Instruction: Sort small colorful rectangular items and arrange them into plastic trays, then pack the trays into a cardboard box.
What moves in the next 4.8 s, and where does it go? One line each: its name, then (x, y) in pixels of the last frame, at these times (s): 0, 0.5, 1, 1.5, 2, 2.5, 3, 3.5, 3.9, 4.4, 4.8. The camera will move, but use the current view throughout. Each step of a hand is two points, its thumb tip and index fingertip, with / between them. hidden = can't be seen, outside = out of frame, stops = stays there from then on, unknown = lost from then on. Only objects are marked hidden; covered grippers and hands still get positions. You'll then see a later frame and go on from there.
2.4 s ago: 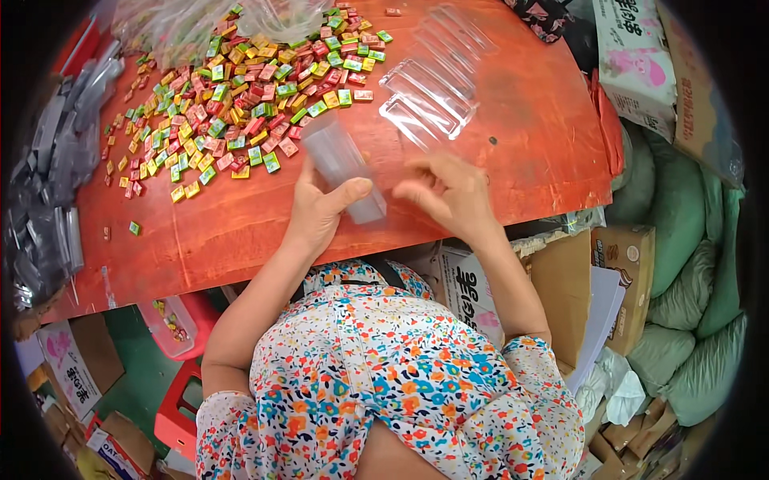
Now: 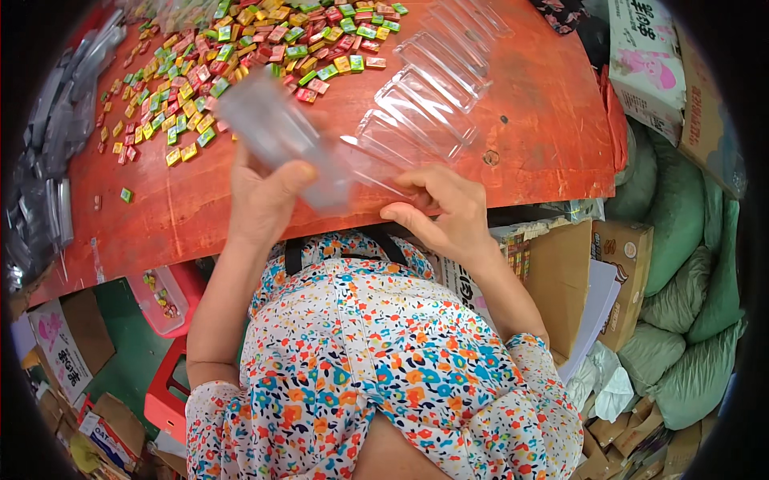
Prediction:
stack of clear plastic trays: (284, 138) (407, 100) (447, 87) (454, 88) (450, 90) (449, 97) (459, 105) (452, 108) (457, 114) (450, 119) (458, 123)
clear plastic tray: hidden (492, 108) (529, 60) stops
clear plastic tray: hidden hidden hidden (503, 86) (524, 68) stops
left hand: (309, 164)/(290, 101) (431, 112)/(408, 73) (471, 94)/(446, 66) (481, 93)/(461, 71) (477, 97)/(454, 72) (478, 101)/(457, 78) (483, 113)/(464, 85) (478, 115)/(459, 90) (485, 120)/(464, 94) (476, 125)/(454, 99) (483, 132)/(465, 104)
right hand: (387, 209)/(402, 187) (487, 117)/(487, 121) (513, 80)/(514, 78) (503, 98)/(501, 100) (489, 106)/(487, 99) (517, 95)/(519, 97) (474, 140)/(472, 138) (520, 109)/(524, 113) (476, 146)/(470, 148) (510, 128)/(518, 129) (470, 164)/(467, 164)

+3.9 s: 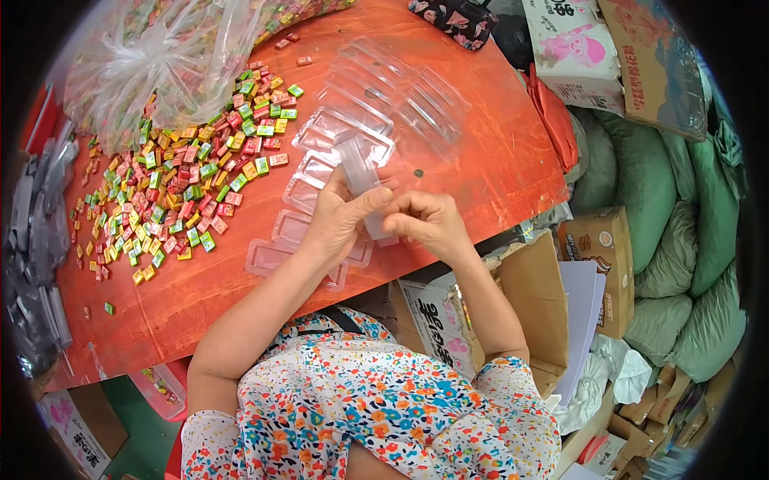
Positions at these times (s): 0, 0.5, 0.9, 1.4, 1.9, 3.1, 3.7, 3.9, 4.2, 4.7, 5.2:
stack of clear plastic trays: (364, 186) (359, 191) (367, 194) (357, 201) (370, 209) (383, 229) (347, 217) (373, 222) (402, 224) (397, 148) (369, 120)
clear plastic tray: hidden hidden hidden hidden hidden hidden hidden hidden hidden (450, 70) (383, 47)
left hand: (386, 188)/(370, 160) (382, 193)/(364, 167) (388, 200)/(373, 170) (383, 205)/(364, 176) (392, 217)/(376, 180) (405, 243)/(395, 203) (368, 218)/(354, 182) (385, 228)/(381, 200) (418, 231)/(415, 199) (412, 149)/(399, 120) (387, 118)/(373, 99)
right hand: (389, 213)/(387, 213) (433, 174)/(440, 173) (387, 232)/(387, 230) (432, 200)/(440, 195) (397, 236)/(396, 240) (407, 265)/(406, 269) (425, 249)/(437, 252) (403, 263)/(413, 249) (422, 246)/(415, 249) (459, 74)/(464, 79) (399, 45)/(410, 50)

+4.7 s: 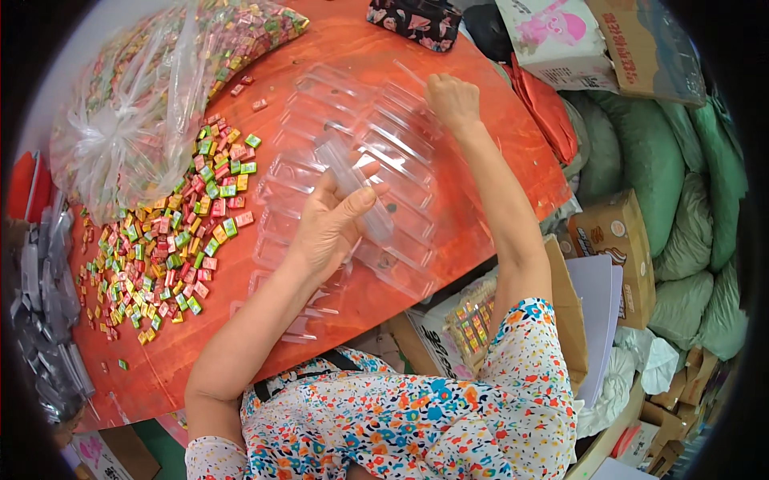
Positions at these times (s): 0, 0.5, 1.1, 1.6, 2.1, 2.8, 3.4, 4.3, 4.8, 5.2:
stack of clear plastic trays: (354, 188) (323, 162) (356, 151) (367, 153) (360, 135) (325, 122) (330, 115) (365, 127) (372, 128) (380, 130)
clear plastic tray: (415, 79) (339, 70) (348, 61) (348, 61) (348, 61) hidden hidden hidden hidden hidden
clear plastic tray: hidden hidden hidden (412, 89) (423, 78) stops
left hand: (368, 190)/(356, 155) (337, 158)/(327, 135) (369, 145)/(364, 132) (381, 150)/(371, 132) (371, 128)/(365, 116) (339, 115)/(333, 106) (341, 109)/(335, 101) (375, 118)/(370, 107) (389, 122)/(373, 106) (396, 123)/(385, 111)
right hand: (427, 82)/(433, 86) (356, 63)/(370, 65) (395, 146)/(393, 157) (425, 90)/(438, 94) (386, 141)/(387, 152) (362, 56)/(372, 60) (402, 72)/(407, 75) (396, 134)/(393, 139) (481, 86)/(484, 91) (413, 140)/(411, 143)

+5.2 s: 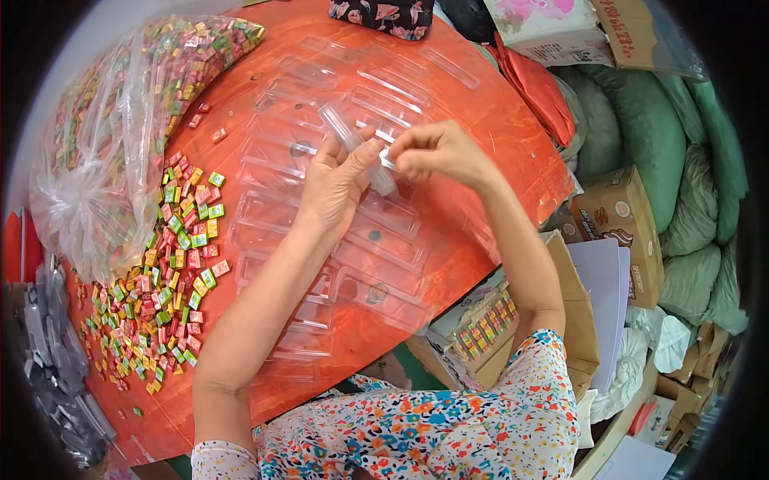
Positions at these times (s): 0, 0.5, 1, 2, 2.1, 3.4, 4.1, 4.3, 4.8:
stack of clear plastic trays: (358, 149) (376, 146) (379, 154) (384, 165) (383, 165) (406, 181) (403, 187) (405, 185) (419, 203)
clear plastic tray: hidden hidden hidden hidden hidden hidden (447, 173) (468, 148) (469, 155)
left hand: (374, 140)/(362, 124) (394, 141)/(386, 128) (396, 150)/(378, 126) (406, 164)/(386, 139) (403, 163)/(385, 139) (425, 180)/(408, 151) (425, 183)/(412, 157) (425, 185)/(399, 152) (432, 200)/(412, 164)
right hand: (398, 154)/(396, 157) (402, 167)/(399, 174) (471, 101)/(482, 104) (472, 122)/(487, 128) (461, 132)/(470, 133) (475, 147)/(484, 140) (457, 180)/(455, 192) (481, 161)/(488, 160) (431, 227)/(430, 235)

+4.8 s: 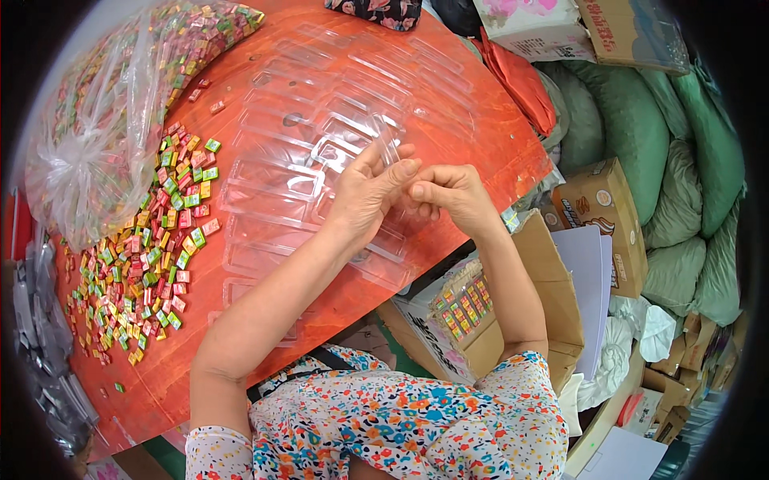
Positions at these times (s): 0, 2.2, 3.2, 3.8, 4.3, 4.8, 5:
clear plastic tray: (254, 330) (256, 347) (266, 328) (248, 339) stops
pink wrapped candy: hidden (183, 297) (183, 297) (183, 297) (190, 297) (206, 307) (208, 306)
red wrapped candy: hidden (184, 282) (184, 282) (184, 282) (186, 287) (191, 304) (190, 307)
left hand: (409, 159)/(391, 134) (285, 335)/(253, 289) (317, 314)/(271, 257) (206, 316)/(182, 299) (198, 305)/(181, 299) (215, 314)/(190, 308) (213, 319)/(190, 312)
right hand: (408, 187)/(407, 196) (307, 302)/(290, 277) (291, 257)/(269, 240) (210, 262)/(198, 252) (207, 271)/(183, 264) (206, 287)/(182, 279) (207, 286)/(185, 279)

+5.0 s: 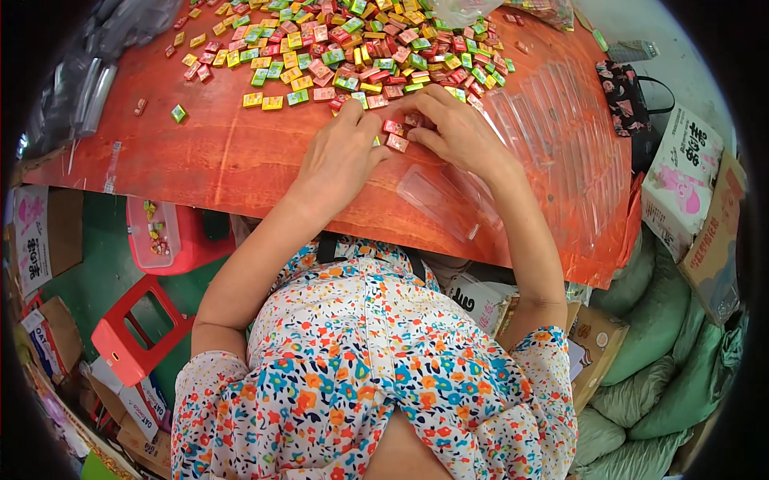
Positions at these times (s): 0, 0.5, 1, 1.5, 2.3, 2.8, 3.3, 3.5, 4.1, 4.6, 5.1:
pink wrapped candy: (396, 143) (392, 142) (387, 140) (381, 139) stops
red wrapped candy: (393, 127) (391, 129) (389, 131) (363, 136) (364, 134) (364, 134) (364, 134) (364, 134) (364, 134) hidden hidden
pink wrapped candy: hidden hidden (369, 139) (352, 144) (352, 143) (352, 143) (352, 143) (352, 143) (352, 143) hidden hidden
green wrapped candy: hidden hidden (356, 154) (340, 151) (336, 148) (336, 148) (336, 148) (336, 148) hidden hidden hidden
red wrapped candy: hidden hidden hidden hidden (304, 137) (318, 153) (325, 155) (328, 157) hidden hidden hidden
left hand: (385, 155)/(371, 129) (396, 153)/(382, 136) (363, 160)/(350, 147) (352, 164)/(349, 133) (310, 138)/(308, 130) (320, 161)/(314, 138) (340, 170)/(331, 139) (348, 168)/(333, 129) (369, 168)/(349, 119) (387, 151)/(370, 131) (373, 157)/(362, 131)
right hand: (413, 130)/(400, 104) (407, 134)/(391, 113) (400, 136)/(391, 114) (378, 147)/(371, 122) (397, 102)/(393, 89) (419, 114)/(412, 95) (396, 94)/(395, 77) (398, 88)/(394, 75) (409, 120)/(408, 103) (445, 112)/(446, 99) (433, 98)/(428, 82)

